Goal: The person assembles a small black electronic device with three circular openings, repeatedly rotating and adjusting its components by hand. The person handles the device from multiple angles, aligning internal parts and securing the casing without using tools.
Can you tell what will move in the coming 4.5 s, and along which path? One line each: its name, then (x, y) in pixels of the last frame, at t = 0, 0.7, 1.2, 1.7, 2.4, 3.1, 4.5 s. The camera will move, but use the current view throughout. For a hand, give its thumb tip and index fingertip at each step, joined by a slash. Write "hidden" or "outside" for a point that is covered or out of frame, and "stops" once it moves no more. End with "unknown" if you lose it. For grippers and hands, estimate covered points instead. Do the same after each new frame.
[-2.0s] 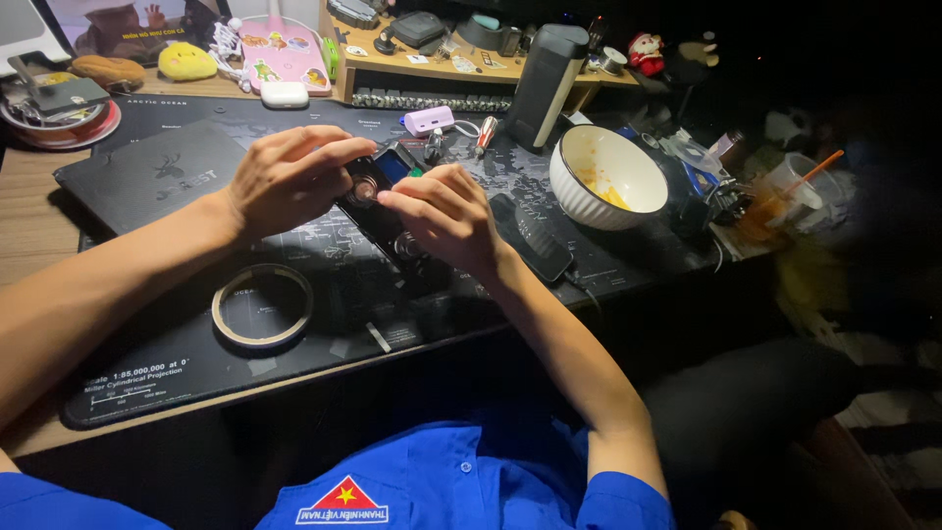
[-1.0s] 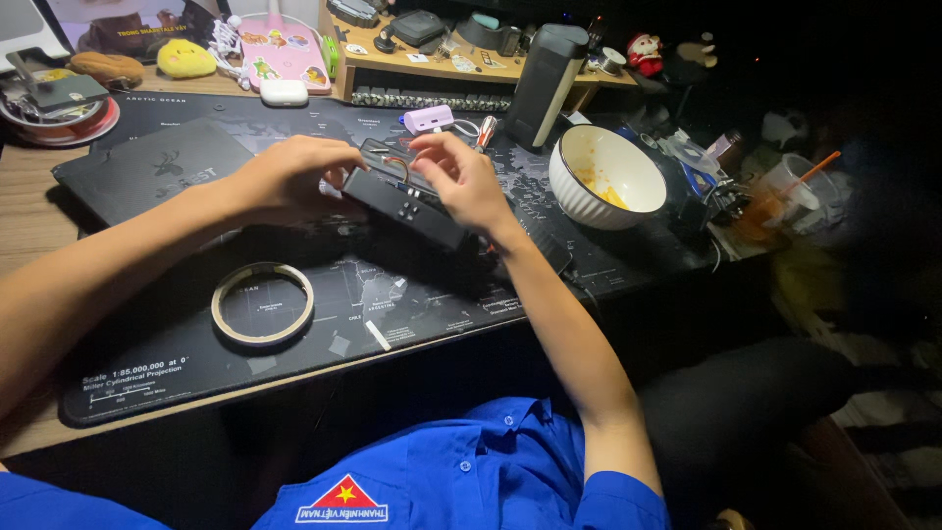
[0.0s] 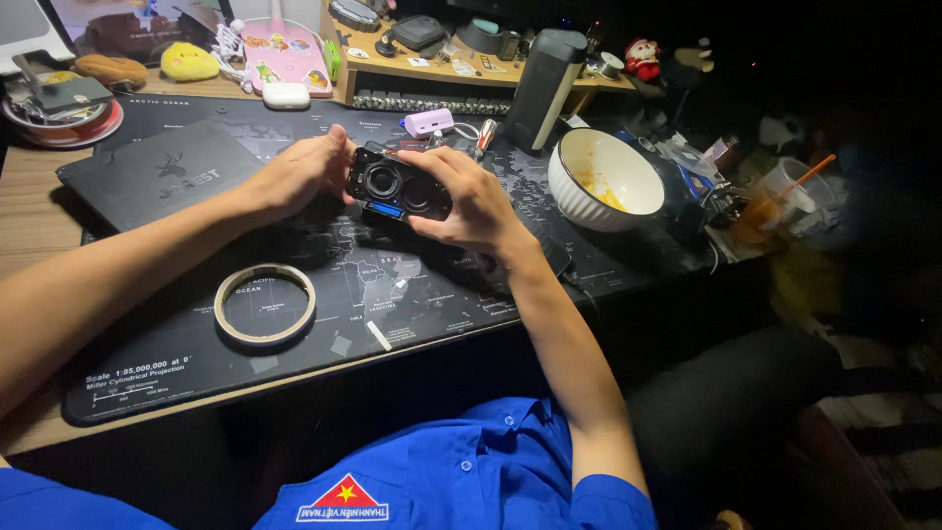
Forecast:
small black speaker device with three circular openings: (400, 188) (435, 209) (434, 219) (434, 216) (432, 222) (424, 217) (421, 224)
left hand: (346, 129)/(366, 170) (384, 201)/(414, 152) (390, 192)/(413, 178) (377, 184)/(391, 179) (389, 211)/(391, 197) (378, 197)/(390, 185) (388, 215)/(381, 221)
right hand: (410, 221)/(399, 152) (446, 239)/(439, 177) (449, 249)/(440, 190) (447, 245)/(444, 188) (444, 248)/(439, 194) (439, 242)/(437, 191) (433, 230)/(425, 201)

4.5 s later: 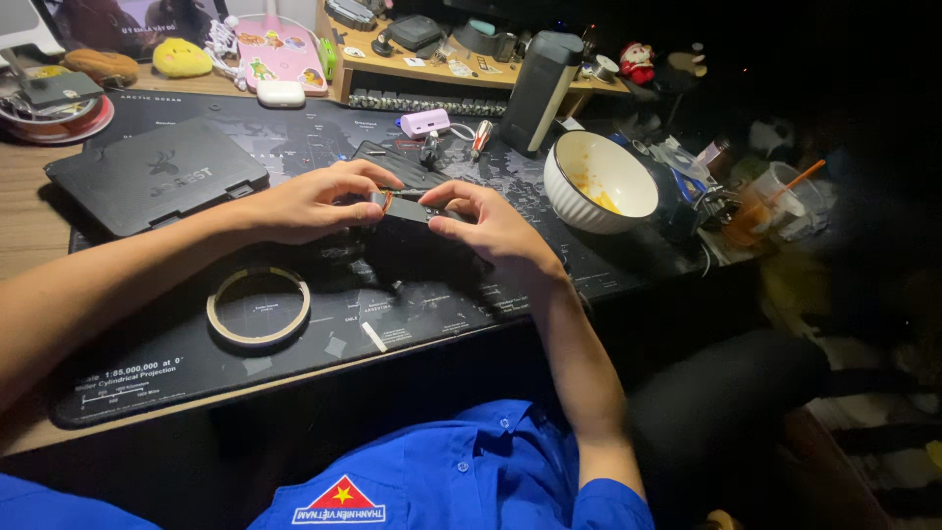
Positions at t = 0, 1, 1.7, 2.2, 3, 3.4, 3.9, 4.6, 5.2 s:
left hand: (385, 214)/(377, 221) (377, 227)/(362, 227) (377, 234)/(363, 227) (379, 233)/(368, 227) (378, 232)/(365, 229) (380, 231)/(360, 231) (373, 228)/(352, 230) (376, 218)/(363, 226) (373, 210)/(357, 221)
right hand: (430, 229)/(421, 201) (419, 223)/(413, 199) (423, 227)/(412, 206) (421, 227)/(413, 207) (429, 224)/(417, 211) (432, 224)/(422, 213) (440, 277)/(446, 242) (416, 268)/(432, 236) (431, 223)/(434, 228)

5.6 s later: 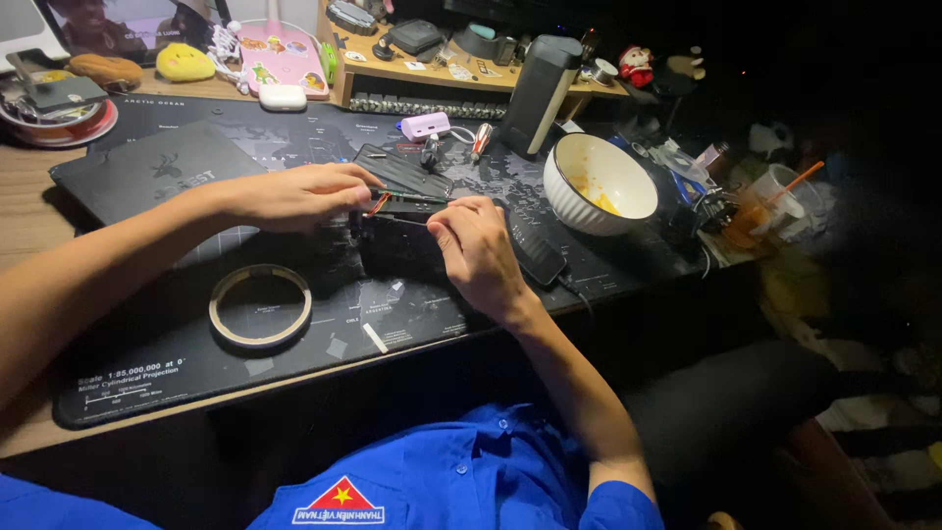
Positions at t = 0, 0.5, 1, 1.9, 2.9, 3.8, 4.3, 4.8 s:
small black speaker device with three circular openings: (411, 228) (414, 220) (412, 217) (412, 210) (411, 209) (411, 218) stops
left hand: (366, 194)/(357, 216) (372, 187)/(378, 172) (367, 179)/(373, 177) (367, 233)/(387, 176) (366, 232)/(382, 179) (363, 246)/(380, 185) (369, 241)/(373, 180) (366, 237)/(386, 176)
right hand: (431, 224)/(433, 229) (428, 205)/(433, 207) (418, 243)/(409, 188) (422, 239)/(411, 185) (408, 243)/(414, 188) (411, 246)/(413, 195) stops

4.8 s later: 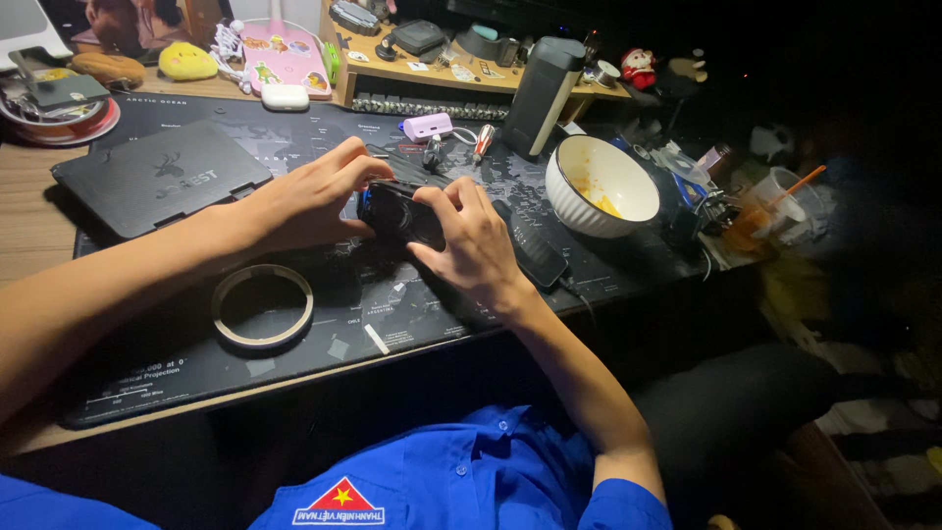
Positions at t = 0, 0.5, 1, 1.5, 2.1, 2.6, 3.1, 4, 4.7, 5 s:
small black speaker device with three circular openings: (411, 218) (410, 221) (415, 216) (425, 203) (431, 185) (431, 175) (427, 181) (428, 197) stops
left hand: (367, 237)/(388, 176) (373, 236)/(395, 184) (378, 250)/(391, 181) (370, 232)/(390, 170) (370, 181)/(384, 157) (384, 172)/(390, 153) (390, 208)/(401, 203) (384, 200)/(389, 207) (379, 250)/(407, 164) (393, 236)/(405, 179)
right hand: (417, 247)/(418, 199) (414, 256)/(415, 209) (414, 244)/(412, 194) (421, 228)/(424, 180) (426, 204)/(425, 154) (440, 186)/(439, 141) (433, 193)/(431, 148) (420, 222)/(424, 171) (420, 228)/(407, 172) (421, 224)/(401, 172)

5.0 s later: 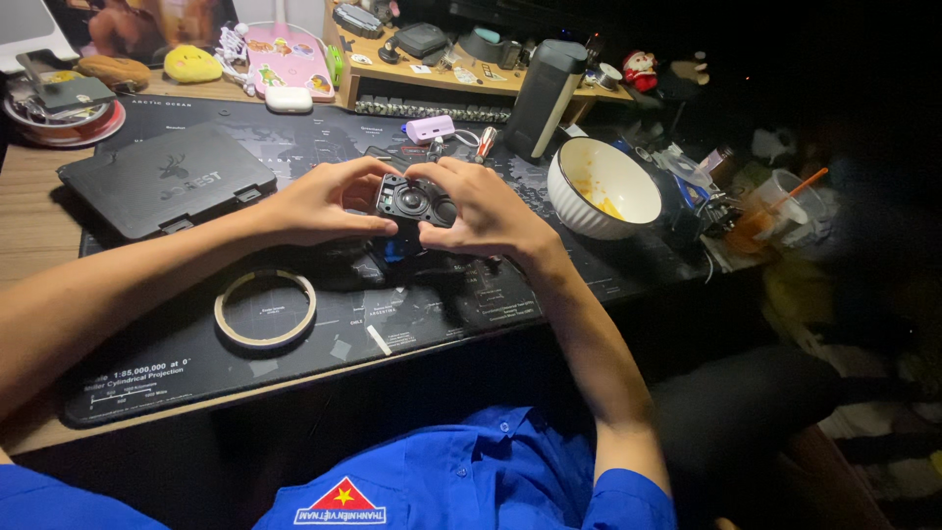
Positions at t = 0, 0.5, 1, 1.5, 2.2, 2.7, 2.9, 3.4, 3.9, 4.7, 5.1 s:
small black speaker device with three circular openings: (428, 206) (422, 207) (424, 207) (423, 201) (429, 202) (425, 226) (422, 229) (419, 213) (407, 171) (426, 241) (426, 238)
left hand: (396, 238)/(408, 181) (389, 237)/(395, 184) (390, 236)/(394, 184) (399, 234)/(408, 169) (390, 224)/(401, 170) (390, 238)/(402, 184) (386, 238)/(402, 187) (383, 229)/(398, 173) (370, 198)/(377, 137) (378, 234)/(411, 208) (381, 230)/(410, 208)
right hand: (424, 225)/(404, 174) (420, 231)/(400, 173) (422, 227)/(402, 176) (422, 220)/(403, 170) (453, 199)/(448, 177) (426, 239)/(419, 220) (431, 250)/(418, 216) (466, 164)/(439, 144) (448, 175)/(433, 165) (430, 200)/(419, 193) (417, 226)/(412, 211)

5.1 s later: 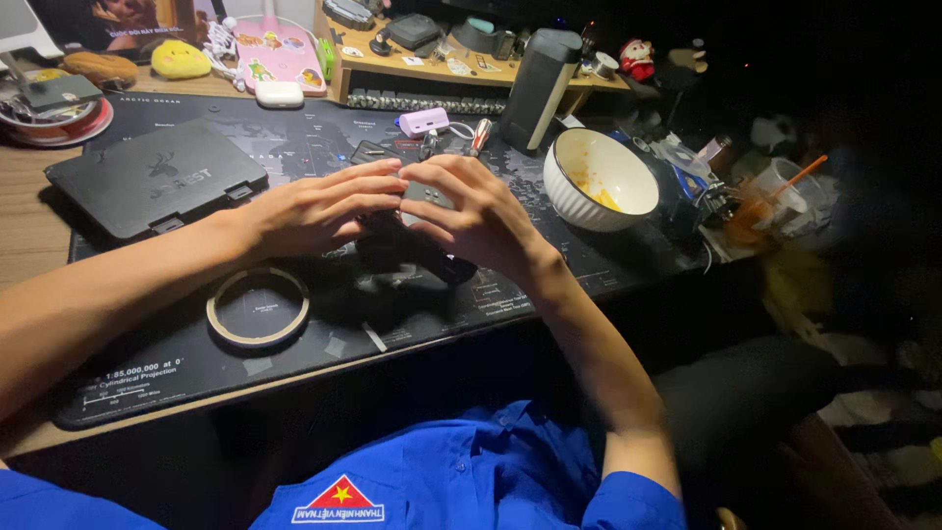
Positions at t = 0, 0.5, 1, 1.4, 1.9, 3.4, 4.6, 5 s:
small black speaker device with three circular openings: (418, 233) (415, 237) (412, 236) (411, 238) (416, 233) (405, 208) stops
left hand: (372, 226)/(400, 203) (369, 229)/(385, 213) (372, 223)/(393, 202) (376, 226)/(394, 199) (378, 229)/(391, 191) (372, 230)/(387, 177) (380, 238)/(393, 163) (378, 234)/(392, 164)
right hand: (409, 220)/(402, 205) (404, 194)/(385, 192) (389, 189)/(382, 179) (399, 202)/(401, 203) (420, 195)/(412, 198) (395, 195)/(382, 160) (393, 233)/(381, 165) (398, 237)/(382, 176)

